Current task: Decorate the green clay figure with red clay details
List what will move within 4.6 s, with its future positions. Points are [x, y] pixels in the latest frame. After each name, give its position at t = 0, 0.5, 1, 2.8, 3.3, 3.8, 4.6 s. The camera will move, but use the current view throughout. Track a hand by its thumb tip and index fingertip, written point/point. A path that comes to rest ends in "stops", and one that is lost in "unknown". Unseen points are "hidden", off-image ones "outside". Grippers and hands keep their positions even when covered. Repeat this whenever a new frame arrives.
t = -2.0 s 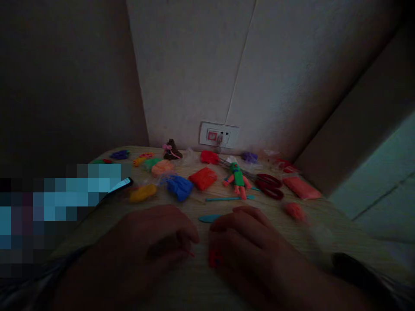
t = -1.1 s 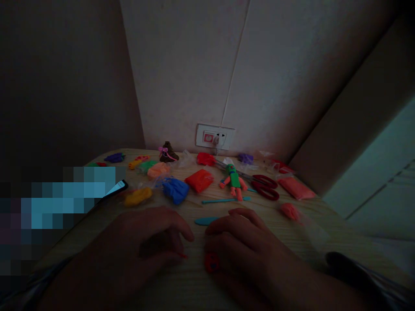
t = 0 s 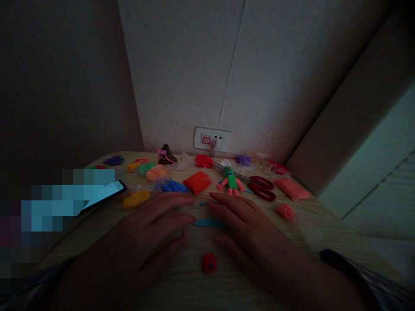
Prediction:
plastic bag of red clay: [197, 182] [197, 182] [197, 182] [174, 223] [178, 226] [179, 228] [179, 231]
thin teal sculpting tool: [205, 204] [205, 204] [205, 204] [205, 204] [209, 204] [217, 211] [220, 214]
left hand: [179, 236]/[196, 223] [188, 223]/[198, 208] [189, 226]/[196, 217] [186, 230]/[183, 222] [187, 236]/[188, 223] [187, 238]/[190, 216] [190, 243]/[190, 216]
right hand: [215, 233]/[207, 205] [215, 205]/[209, 180] [213, 195]/[208, 185] [234, 213]/[229, 221] [236, 216]/[217, 210] [238, 214]/[218, 209] [231, 218]/[221, 217]

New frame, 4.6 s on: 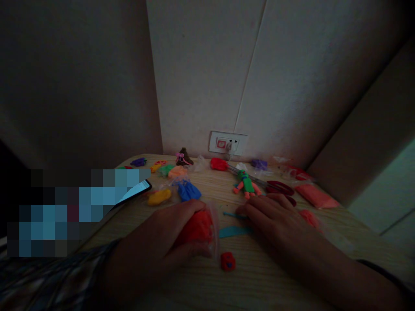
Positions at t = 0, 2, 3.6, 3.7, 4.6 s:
plastic bag of red clay: [197, 228] [197, 227] hidden hidden [213, 231]
left hand: [210, 239]/[208, 215] [199, 234]/[205, 213] unknown
right hand: [248, 221]/[238, 219] [254, 213]/[253, 223] [250, 222]/[247, 231] [245, 233]/[242, 247] [239, 265]/[230, 289]

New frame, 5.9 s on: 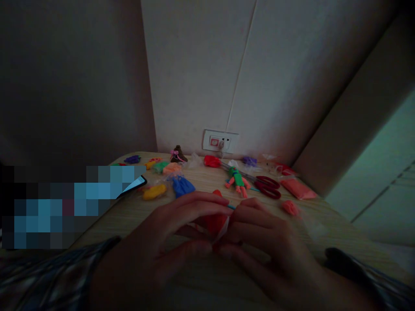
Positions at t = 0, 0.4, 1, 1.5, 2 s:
left hand: [215, 241]/[232, 215] [215, 245]/[233, 219] [211, 244]/[235, 218] [207, 237]/[235, 219] [205, 245]/[239, 218]
right hand: [219, 243]/[218, 258] [216, 248]/[214, 257] [217, 246]/[212, 254] stops

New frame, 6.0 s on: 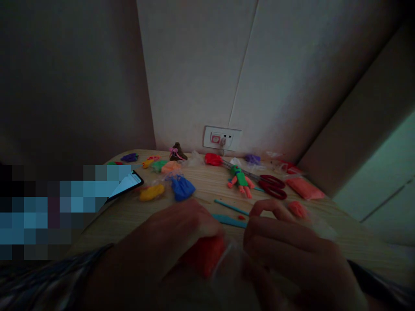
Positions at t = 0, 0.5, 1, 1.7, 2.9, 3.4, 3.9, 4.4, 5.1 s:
plastic bag of red clay: [207, 255] [184, 200] [180, 202] [198, 230] [200, 239] [200, 244] [195, 234] [192, 236] [194, 233]
thin teal sculpting tool: [233, 208] [233, 208] [233, 208] hidden [283, 210] [285, 217] [284, 230] [268, 234] [261, 222]
left hand: [211, 247]/[211, 254] [197, 200]/[194, 200] [181, 200]/[183, 199] [197, 230]/[207, 236] [211, 235]/[210, 252] [206, 232]/[212, 259] [202, 223]/[204, 241] [203, 230]/[191, 249] [208, 230]/[195, 245]
right hand: [252, 243]/[260, 289] [243, 205]/[241, 214] [260, 195]/[253, 203] unknown

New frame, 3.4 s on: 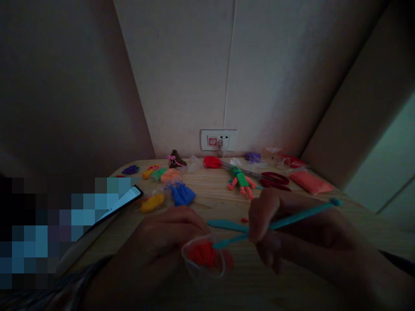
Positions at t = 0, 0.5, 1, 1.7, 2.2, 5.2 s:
plastic bag of red clay: [201, 254] [196, 245] [192, 247] [194, 243] [197, 249] [191, 226]
thin teal sculpting tool: [278, 225] [277, 239] [263, 242] [255, 231] [239, 251] [233, 287]
left hand: [207, 241]/[215, 269] [202, 232]/[205, 251] [203, 240]/[192, 261] [207, 239]/[196, 255] [202, 230]/[214, 267] [194, 210]/[200, 218]
right hand: [253, 234]/[255, 245] [258, 225]/[254, 245] [245, 237]/[262, 262] [251, 224]/[265, 243] [260, 258]/[258, 273] [240, 276]/[236, 302]

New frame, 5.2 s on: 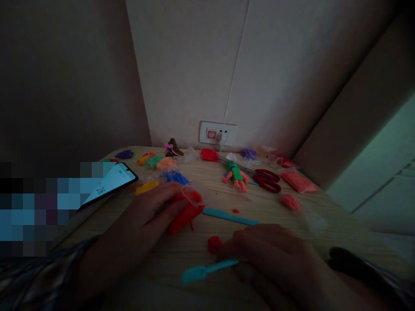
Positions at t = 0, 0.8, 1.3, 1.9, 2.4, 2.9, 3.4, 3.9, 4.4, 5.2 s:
plastic bag of red clay: [184, 213] [192, 183] stops
thin teal sculpting tool: [224, 265] [237, 199] [231, 201] [237, 195] [226, 207] [220, 214] [214, 214] [213, 206] [216, 209] [218, 217]
flat teal plastic clay knife: [230, 217] [230, 217] [230, 217] [230, 217] [230, 217] [230, 217] [230, 217] [217, 205] [220, 202] [220, 201]
small lump of red clay: hidden hidden hidden [207, 251] [192, 205] [192, 203] [186, 206] [188, 204] [190, 211] [197, 220]
right hand: [231, 256]/[223, 279] [234, 212]/[231, 233] [229, 212]/[235, 238] [237, 207]/[235, 226] [230, 215]/[233, 236] [231, 217]/[222, 230] [225, 214]/[225, 230] [229, 212]/[220, 217] [231, 211]/[226, 223] [239, 218]/[218, 224]

